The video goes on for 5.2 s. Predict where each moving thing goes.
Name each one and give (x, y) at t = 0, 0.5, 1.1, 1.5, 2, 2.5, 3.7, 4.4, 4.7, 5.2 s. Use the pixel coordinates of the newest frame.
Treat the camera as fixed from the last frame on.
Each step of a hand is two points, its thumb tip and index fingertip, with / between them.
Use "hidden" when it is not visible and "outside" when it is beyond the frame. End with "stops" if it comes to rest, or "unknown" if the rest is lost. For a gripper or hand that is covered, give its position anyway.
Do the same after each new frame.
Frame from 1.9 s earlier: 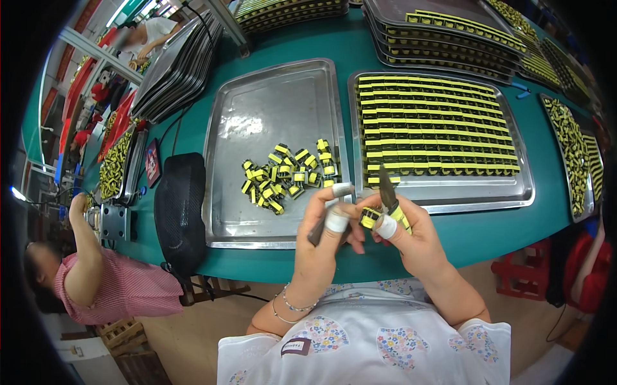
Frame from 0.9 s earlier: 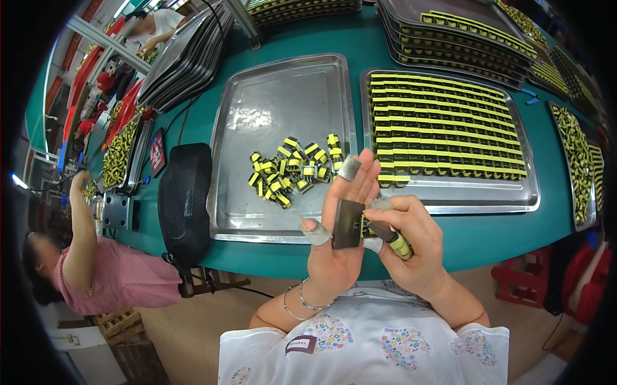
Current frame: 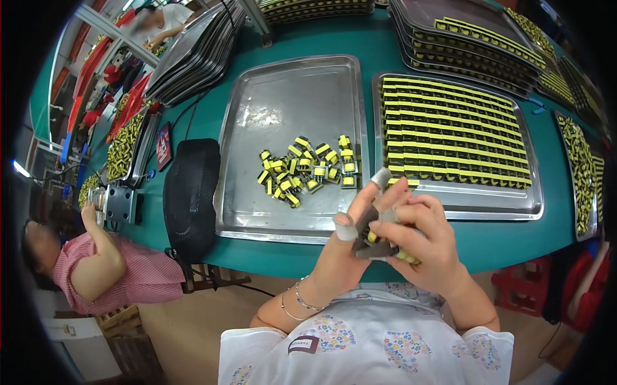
pliers with yellow-taped handles: (393, 251) (422, 241) (430, 185) (430, 183) (416, 221) (419, 215) (419, 212) (427, 192) (432, 196) (407, 228)
small square metal plate: (364, 227) (331, 222) (295, 217) (324, 214) (348, 213) (349, 212) (354, 211) (357, 209) (351, 202) (369, 211)
small yellow-and-black transformer: (372, 236) (409, 229) (418, 208) (422, 197) (427, 184) stops
small yellow-and-black transformer: hidden hidden (326, 216) (359, 209) (389, 202) (385, 198) (389, 198) (404, 206) (402, 207) (385, 219)
left hand: (329, 206)/(384, 176) (298, 201)/(292, 166) (320, 215)/(331, 204) (349, 210)/(357, 190) (378, 205)/(386, 183) (384, 210)/(377, 184) (389, 208)/(378, 185) (384, 199)/(389, 189) (314, 183)/(358, 155) (320, 213)/(370, 149)
right hand: (393, 250)/(383, 228) (415, 238)/(410, 220) (438, 196)/(438, 181) (436, 195)/(436, 179) (416, 234)/(422, 214) (420, 227)/(427, 207) (423, 224)/(425, 207) (411, 213)/(396, 196) (400, 223)/(406, 196) (397, 234)/(391, 205)

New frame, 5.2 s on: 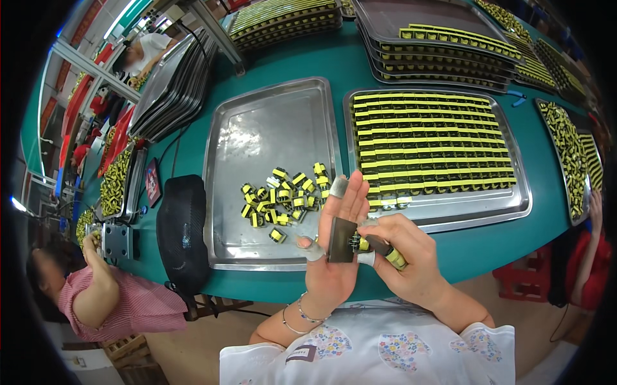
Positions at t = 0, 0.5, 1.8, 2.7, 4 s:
pliers with yellow-taped handles: (385, 249) (386, 247) (387, 289) (417, 199) (392, 240)
small square metal plate: (342, 241) (349, 242) hidden (307, 252) (327, 249)
small yellow-and-black transformer: (362, 244) (362, 244) (369, 273) hidden (419, 201)
small yellow-and-black transformer: hidden (320, 243) (320, 243) (321, 243) (350, 237)
left hand: (293, 250)/(341, 178) (305, 251)/(346, 182) (362, 250)/(380, 225) (309, 253)/(319, 232) (362, 250)/(353, 219)
right hand: (377, 255)/(365, 230) (375, 255)/(371, 236) (380, 274)/(364, 266) (424, 208)/(423, 194) (389, 252)/(396, 236)

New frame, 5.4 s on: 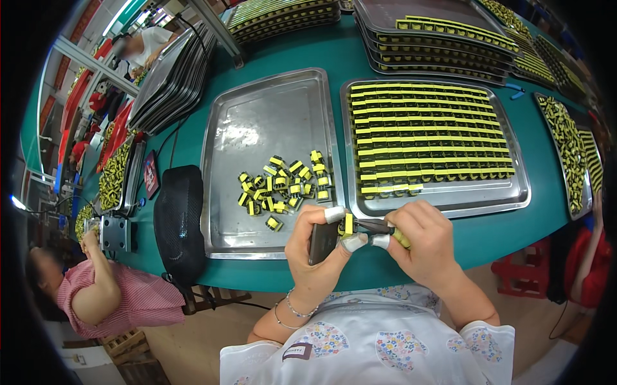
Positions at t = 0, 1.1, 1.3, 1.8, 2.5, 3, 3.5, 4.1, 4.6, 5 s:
pliers with yellow-taped handles: (388, 228) (394, 214) (403, 207) (384, 236) (376, 246) (348, 277) (444, 211) (437, 189) (431, 188) (415, 249)
small square metal plate: (323, 242) (328, 229) (324, 230) (330, 230) (346, 239) hidden hidden (300, 238) (278, 233) (326, 235)
small yellow-and-black transformer: (348, 224) (368, 224) (378, 221) (355, 232) (354, 245) (357, 240) hidden hidden hidden (430, 187)
small yellow-and-black transformer: (274, 223) (274, 223) (274, 223) (274, 223) (274, 223) (274, 223) hidden hidden (291, 220) (355, 230)
left hand: (361, 238)/(337, 217) (354, 222)/(346, 203) (287, 208)/(324, 198) (272, 226)/(335, 171) (300, 259)/(345, 176) (329, 229)/(363, 211) (292, 230)/(302, 202) (299, 237)/(305, 213) (294, 224)/(283, 206) (357, 240)/(354, 210)
right hand: (388, 238)/(392, 224) (374, 234)/(364, 210) (382, 227)/(369, 203) (365, 242)/(355, 221) (365, 253)/(357, 233) (360, 264)/(352, 259) (439, 215)/(446, 195) (441, 199)/(441, 181) (431, 198)/(435, 182) (404, 258)/(403, 252)

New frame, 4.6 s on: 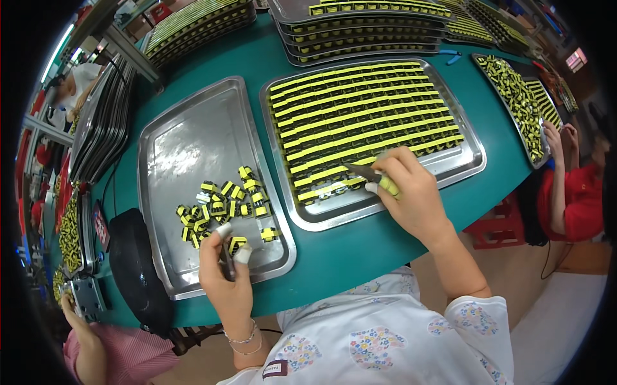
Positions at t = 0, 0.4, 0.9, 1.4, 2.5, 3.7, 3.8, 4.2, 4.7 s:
pliers with yellow-taped handles: (376, 177) (371, 247) (370, 238) (354, 226) (356, 226) (350, 235) (349, 236) (349, 236) (349, 227)
small square metal plate: (228, 262) (273, 256) (287, 256) (275, 252) (275, 255) (276, 260) (277, 261) (275, 260) (284, 259)
small yellow-and-black transformer: (237, 244) (300, 245) (307, 247) (306, 234) (307, 239) (304, 240) (305, 240) (302, 240) (333, 250)
left hand: (241, 249)/(225, 233) (305, 254)/(295, 222) (332, 260)/(311, 228) (304, 244)/(303, 213) (308, 248)/(300, 226) (316, 252)/(292, 230) (317, 253)/(292, 231) (312, 254)/(289, 229) (305, 247)/(302, 220)
right hand: (379, 187)/(378, 170) (362, 260)/(359, 253) (358, 254)/(360, 233) (363, 237)/(356, 217) (352, 247)/(356, 217) (349, 248)/(353, 227) (348, 249)/(351, 228) (354, 246)/(353, 229) (333, 263)/(320, 234)

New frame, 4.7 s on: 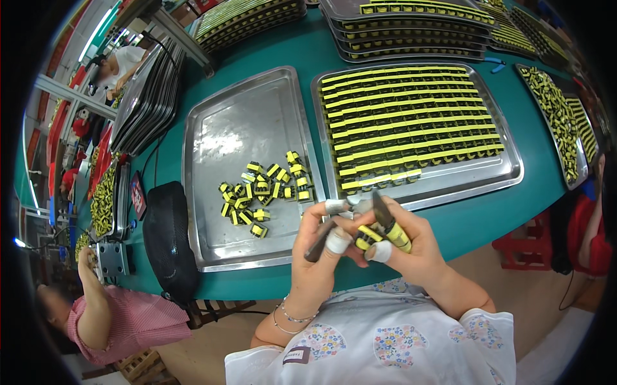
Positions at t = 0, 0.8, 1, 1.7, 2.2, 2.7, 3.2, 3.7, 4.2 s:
pliers with yellow-taped handles: (386, 218) (366, 241) (361, 248) (366, 247) (368, 246) (375, 257) (362, 272) (427, 221) (428, 169)
small square metal plate: (319, 242) (321, 239) (324, 241) hidden hidden hidden (345, 248) (301, 248) (306, 238)
small yellow-and-black transformer: (368, 239) (345, 238) (342, 242) (348, 245) (351, 248) (352, 249) (381, 230) (410, 209) hidden
left hand: (342, 232)/(342, 207) (261, 248)/(318, 176) (265, 257)/(316, 176) unknown
right hand: (366, 251)/(357, 222) (361, 246)/(345, 226) (366, 252)/(347, 233) (365, 256)/(356, 236) (367, 256)/(354, 238) (370, 261)/(358, 243) (368, 260)/(353, 252) (422, 221)/(412, 204) (439, 181)/(436, 162)

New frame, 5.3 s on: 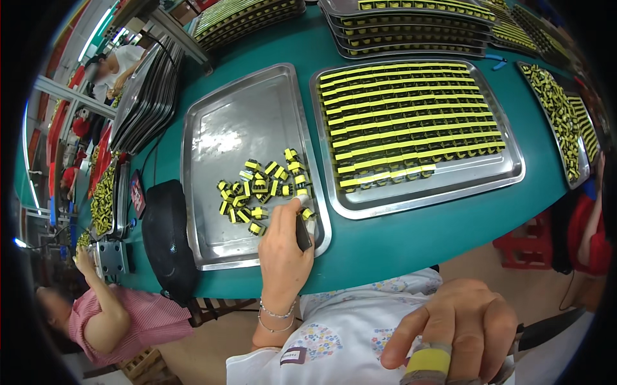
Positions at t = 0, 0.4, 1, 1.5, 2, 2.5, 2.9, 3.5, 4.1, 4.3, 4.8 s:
pliers with yellow-taped handles: (525, 337) (550, 298) (439, 251) (388, 229) (381, 215) (378, 218) (383, 212) (380, 215) (383, 202) (390, 198) (376, 228)
small square metal plate: (302, 233) (276, 235) (287, 232) (304, 229) (302, 233) (306, 238) (303, 236) (307, 239) (306, 232) (296, 228) (311, 234)
small yellow-and-black transformer: (307, 214) (289, 212) (323, 224) (336, 220) (332, 212) (334, 214) (332, 214) (335, 216) (357, 226) (366, 220) (338, 230)
left hand: (301, 231)/(301, 201) (287, 224)/(281, 200) (309, 220)/(316, 194) (333, 223)/(337, 196) (332, 225)/(332, 192) (340, 228)/(327, 200) (338, 225)/(327, 198) (338, 227)/(327, 200) (327, 221)/(335, 197) (267, 215)/(303, 190) (255, 239)/(306, 167)
right hand: (502, 383)/(488, 381) (536, 357)/(523, 355) (478, 364)/(472, 359) (382, 247)/(373, 220) (379, 232)/(381, 208) (378, 230)/(382, 211) (378, 226)/(385, 206) (380, 227)/(385, 208) (367, 226)/(349, 210) (373, 221)/(357, 206) (346, 241)/(341, 216)

